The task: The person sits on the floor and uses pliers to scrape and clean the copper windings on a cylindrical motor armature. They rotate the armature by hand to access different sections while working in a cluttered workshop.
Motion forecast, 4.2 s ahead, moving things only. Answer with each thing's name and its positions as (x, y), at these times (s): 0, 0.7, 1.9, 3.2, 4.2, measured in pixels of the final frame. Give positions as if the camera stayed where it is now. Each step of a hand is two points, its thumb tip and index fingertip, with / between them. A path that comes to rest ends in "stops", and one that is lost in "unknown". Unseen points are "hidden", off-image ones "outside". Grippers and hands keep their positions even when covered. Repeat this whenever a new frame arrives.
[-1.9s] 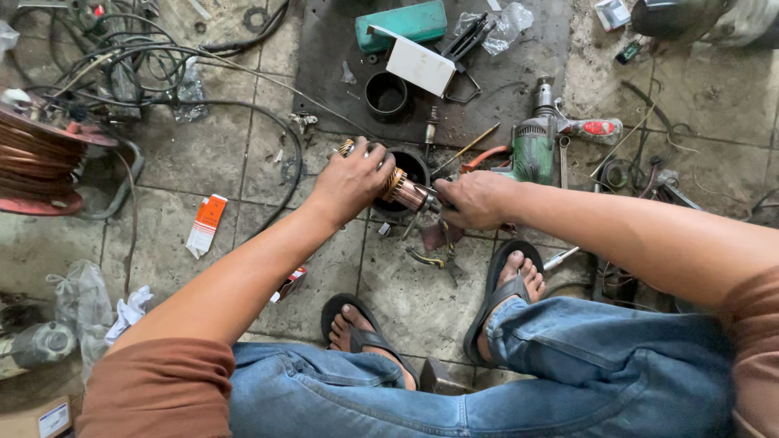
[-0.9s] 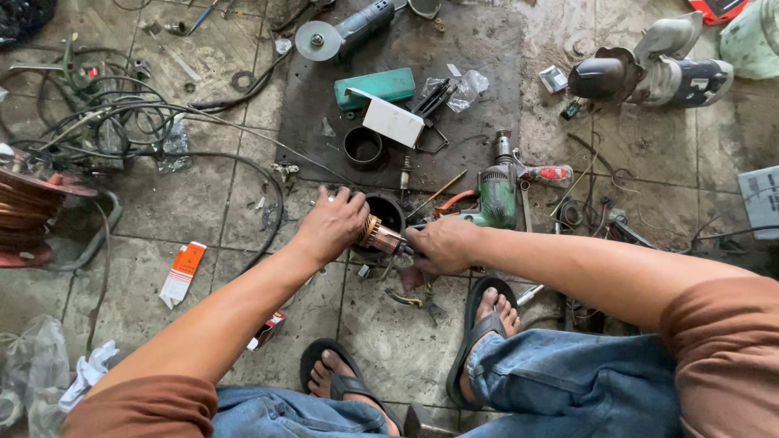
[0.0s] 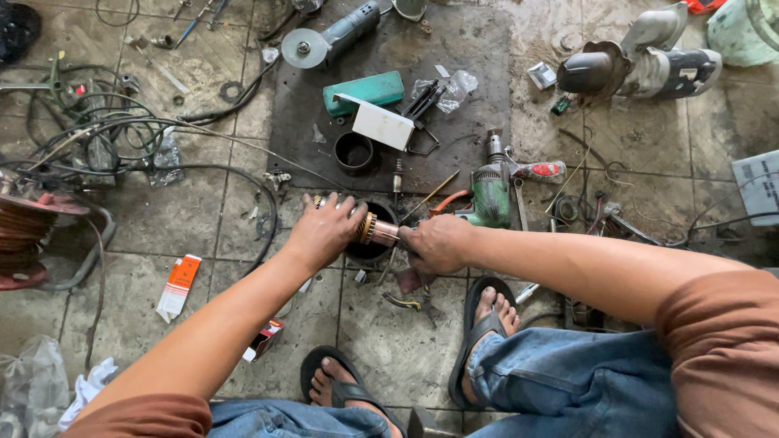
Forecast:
right hand: (415, 261)/(418, 238) (424, 265)/(430, 240) (427, 265)/(433, 241) (427, 260)/(432, 239) (431, 256)/(435, 239)

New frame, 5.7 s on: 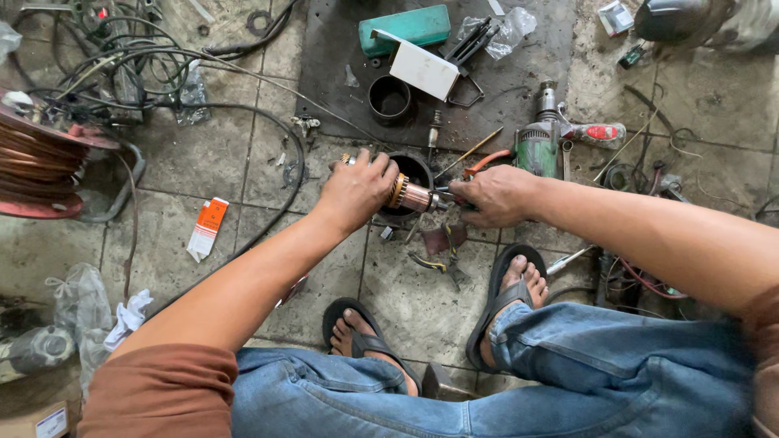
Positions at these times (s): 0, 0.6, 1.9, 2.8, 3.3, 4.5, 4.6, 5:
left hand: (381, 187)/(388, 166) (365, 202)/(387, 163) (373, 186)/(386, 159) stops

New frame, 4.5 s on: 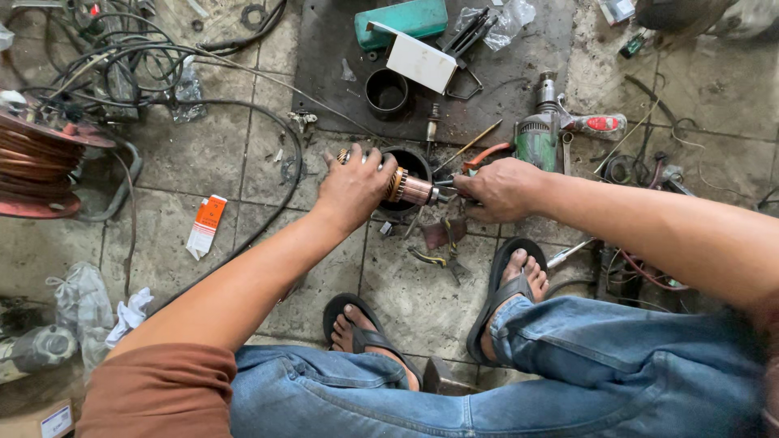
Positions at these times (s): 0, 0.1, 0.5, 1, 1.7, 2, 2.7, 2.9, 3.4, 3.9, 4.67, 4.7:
right hand: (471, 211)/(472, 193) (470, 213)/(471, 193) (463, 220)/(463, 199) (459, 225)/(462, 198) (455, 216)/(461, 194) (447, 217)/(455, 192) (461, 221)/(470, 196) (455, 215)/(463, 194) (463, 220)/(468, 196) (463, 212)/(467, 196) stops

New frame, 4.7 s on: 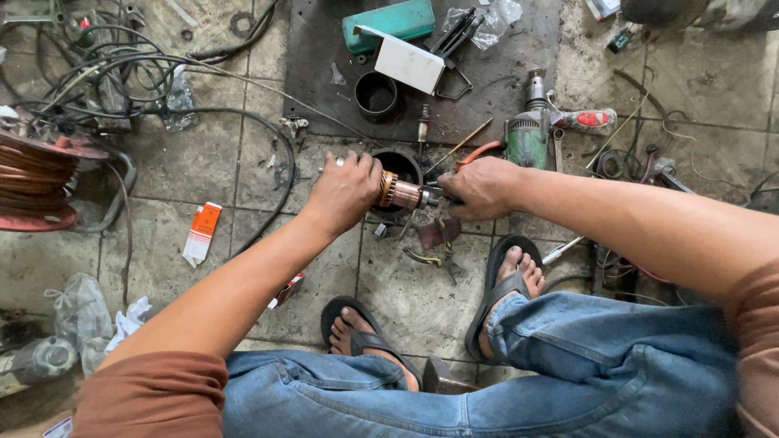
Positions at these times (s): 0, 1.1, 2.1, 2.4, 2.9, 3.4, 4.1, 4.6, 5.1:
right hand: (454, 212)/(458, 194) (455, 210)/(459, 193) (450, 209)/(450, 189) (440, 206)/(443, 186) (443, 207)/(447, 185) (443, 207)/(446, 185) (451, 209)/(453, 189) (451, 212)/(456, 189) (465, 210)/(467, 186)

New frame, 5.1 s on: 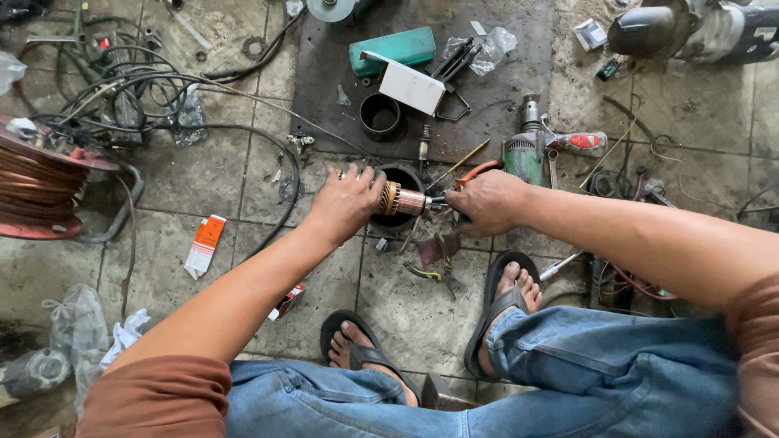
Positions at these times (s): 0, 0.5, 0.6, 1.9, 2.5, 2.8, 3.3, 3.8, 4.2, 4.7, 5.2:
right hand: (465, 228)/(466, 205) (456, 225)/(459, 201) (448, 222)/(453, 198) (456, 217)/(460, 198) (437, 217)/(445, 196) (453, 218)/(456, 196) (462, 219)/(467, 198) (464, 228)/(461, 201) (460, 219)/(462, 196) (446, 222)/(452, 195) (442, 217)/(449, 194)

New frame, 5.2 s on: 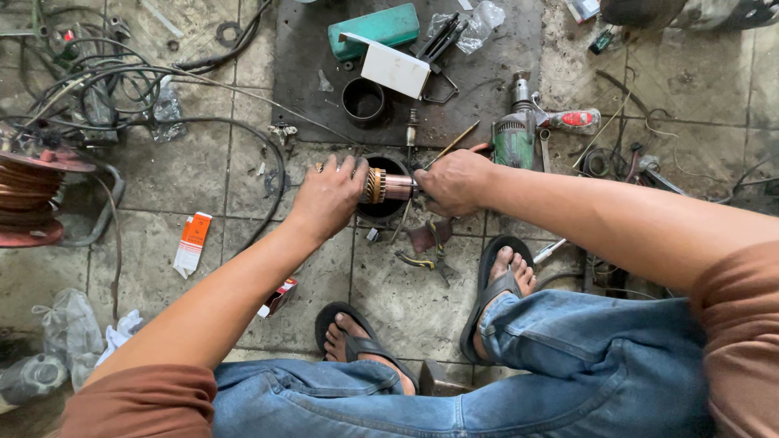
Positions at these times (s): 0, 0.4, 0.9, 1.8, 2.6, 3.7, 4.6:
right hand: (431, 204)/(438, 180) (430, 207)/(435, 182) (446, 200)/(453, 180) stops

